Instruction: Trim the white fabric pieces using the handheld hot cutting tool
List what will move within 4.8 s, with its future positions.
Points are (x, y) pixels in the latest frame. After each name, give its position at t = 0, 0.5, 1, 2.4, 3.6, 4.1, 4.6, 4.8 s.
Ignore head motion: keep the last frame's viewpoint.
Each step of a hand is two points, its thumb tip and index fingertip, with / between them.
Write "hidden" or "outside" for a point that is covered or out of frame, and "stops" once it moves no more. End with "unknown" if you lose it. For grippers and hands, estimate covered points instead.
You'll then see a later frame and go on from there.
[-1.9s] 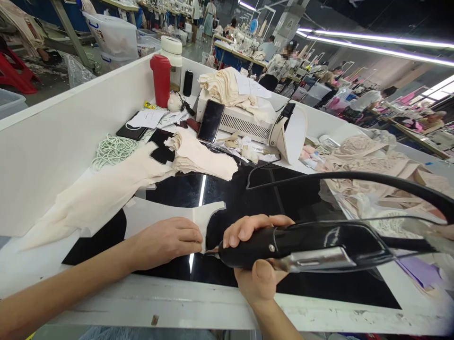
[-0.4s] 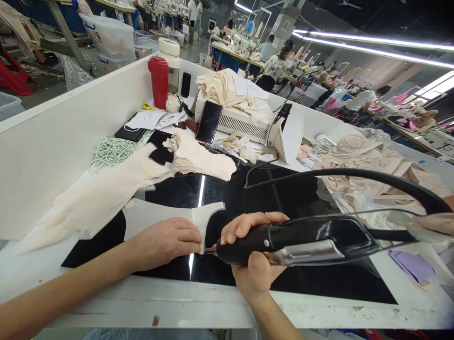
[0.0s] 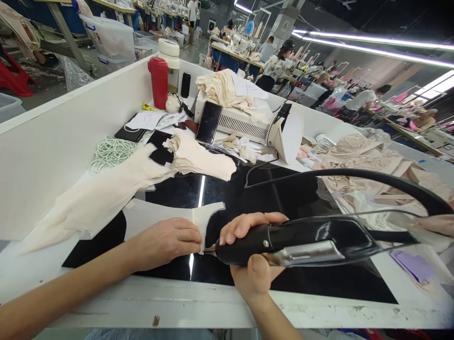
black handheld hot cutting tool: (291, 244) (288, 245) (318, 236) (297, 197) (302, 202) (300, 204) stops
white curved fabric piece: (170, 220) (170, 220) (162, 230) (160, 231) stops
left hand: (195, 246)/(203, 256) (193, 244)/(210, 249) (182, 260)/(200, 270) (212, 233)/(216, 224) (209, 232)/(217, 223) stops
right hand: (252, 252)/(268, 218) (248, 253)/(266, 219) (276, 240)/(290, 211) (270, 200)/(281, 187) (276, 204)/(286, 190) (276, 207)/(282, 191) (272, 205)/(275, 194) (273, 206)/(281, 194)

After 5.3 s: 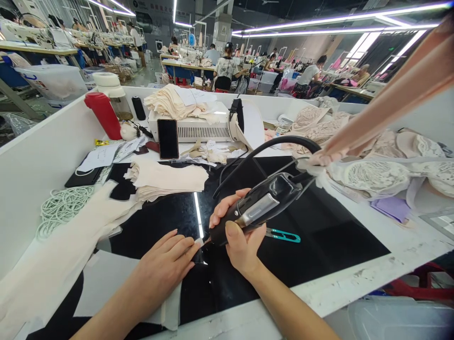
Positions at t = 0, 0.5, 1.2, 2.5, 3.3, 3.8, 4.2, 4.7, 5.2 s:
black handheld hot cutting tool: (253, 207) (251, 208) (248, 207) (237, 217) (244, 203) (244, 204) (235, 204) stops
left hand: (193, 258)/(203, 245) (192, 259)/(202, 245) (192, 260)/(203, 244) (187, 263)/(199, 250) (186, 261)/(200, 247) (173, 264)/(189, 258) stops
right hand: (225, 221)/(237, 197) (223, 220)/(236, 196) (221, 218)/(234, 197) (208, 238)/(221, 205) (216, 214)/(230, 193) (218, 215)/(231, 194) (210, 217)/(223, 192) (209, 214)/(220, 194) (213, 212)/(224, 193)

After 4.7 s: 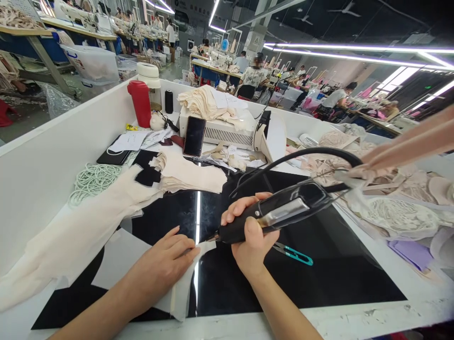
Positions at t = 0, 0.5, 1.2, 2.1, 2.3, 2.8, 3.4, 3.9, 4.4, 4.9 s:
black handheld hot cutting tool: (273, 212) (273, 211) (281, 223) (280, 222) (280, 220) (281, 221) (278, 219) (280, 217) (277, 216) (276, 218)
left hand: (188, 256)/(200, 254) (187, 256)/(199, 254) (187, 255)/(200, 252) (180, 253)/(204, 251) (181, 253)/(203, 250) (180, 252)/(202, 250) (198, 251)/(212, 246) (196, 251)/(211, 244) (196, 253)/(210, 242) (189, 264)/(198, 250)
right hand: (245, 216)/(257, 199) (248, 214)/(260, 199) (252, 233)/(263, 208) (249, 233)/(262, 208) (253, 230)/(262, 206) (251, 231)/(263, 207) (250, 229)/(263, 207) (251, 226)/(263, 206) (248, 225)/(262, 204) (247, 228)/(262, 206)

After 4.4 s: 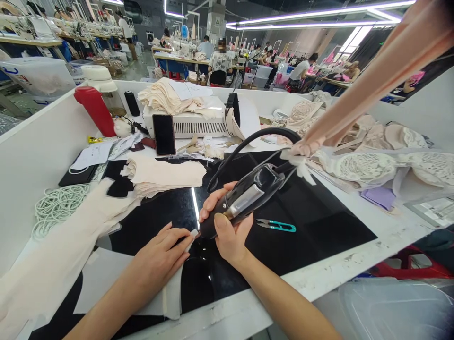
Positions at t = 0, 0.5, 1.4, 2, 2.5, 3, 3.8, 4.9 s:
black handheld hot cutting tool: (240, 199) (239, 201) (255, 213) (264, 232) (268, 242) (268, 248) (235, 221) (214, 210)
white curved fabric piece: (130, 280) (131, 279) (138, 268) (143, 257) (143, 257) (143, 257) (150, 256) (149, 255)
left hand: (185, 253)/(198, 238) (176, 265)/(185, 249) (142, 287)/(175, 256) (152, 275)/(182, 252) (151, 274)/(181, 253) (190, 295)/(191, 258) (194, 303)/(192, 259) (195, 299)/(191, 264)
right hand: (212, 215)/(227, 190) (212, 218)/(226, 193) (226, 225)/(238, 200) (226, 248)/(240, 213) (224, 261)/(239, 222) (224, 264)/(241, 225) (205, 237)/(220, 205) (188, 217)/(201, 198)

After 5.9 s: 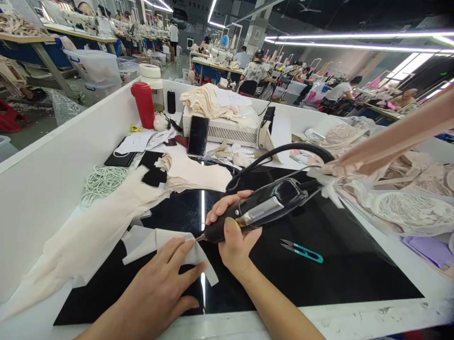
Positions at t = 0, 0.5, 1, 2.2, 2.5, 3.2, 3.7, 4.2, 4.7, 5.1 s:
black handheld hot cutting tool: (254, 209) (259, 212) (256, 212) (255, 210) (254, 210) (265, 208) (309, 232) (335, 261) (318, 265) (315, 262)
white curved fabric piece: (166, 245) (166, 245) (166, 244) (164, 246) (163, 245) (166, 246) (169, 251) (188, 264) (175, 272) (167, 278)
left hand: (193, 295)/(207, 264) (194, 292)/(206, 263) (191, 291)/(205, 263) (195, 295)/(203, 263) (194, 294)/(203, 263) (189, 292)/(203, 261) (162, 265)/(181, 255) (175, 256)/(204, 250) (158, 266)/(192, 253) (211, 296)/(220, 288)
right hand: (223, 215)/(238, 196) (230, 223)/(245, 201) (230, 220)/(243, 199) (227, 219)/(239, 206) (227, 219)/(238, 205) (234, 220)/(247, 197) (277, 249)/(280, 214) (304, 290)/(294, 238) (279, 288)/(279, 238) (276, 286)/(274, 236)

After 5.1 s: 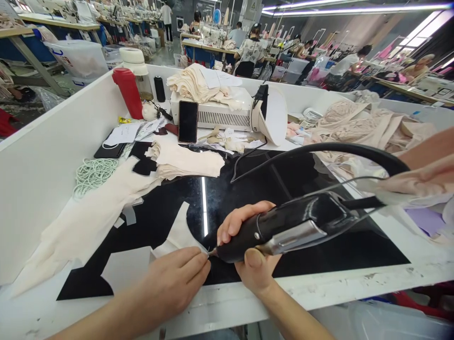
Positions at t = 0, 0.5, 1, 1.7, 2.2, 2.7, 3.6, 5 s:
black handheld hot cutting tool: (284, 229) (285, 229) (284, 230) (267, 216) (257, 216) (244, 210) (253, 224) (229, 207)
left hand: (200, 270)/(210, 264) (186, 264)/(202, 253) (182, 265)/(199, 255) (176, 263)/(199, 255) (180, 262)/(199, 255) (182, 264)/(200, 255) (174, 259)/(186, 251) (179, 263)/(188, 252)
right hand: (244, 251)/(251, 210) (246, 253)/(253, 209) (243, 257)/(255, 209) (234, 239)/(243, 204) (223, 234)/(236, 203) (212, 223)/(226, 199) (214, 247)/(228, 208) (198, 221)/(214, 196)

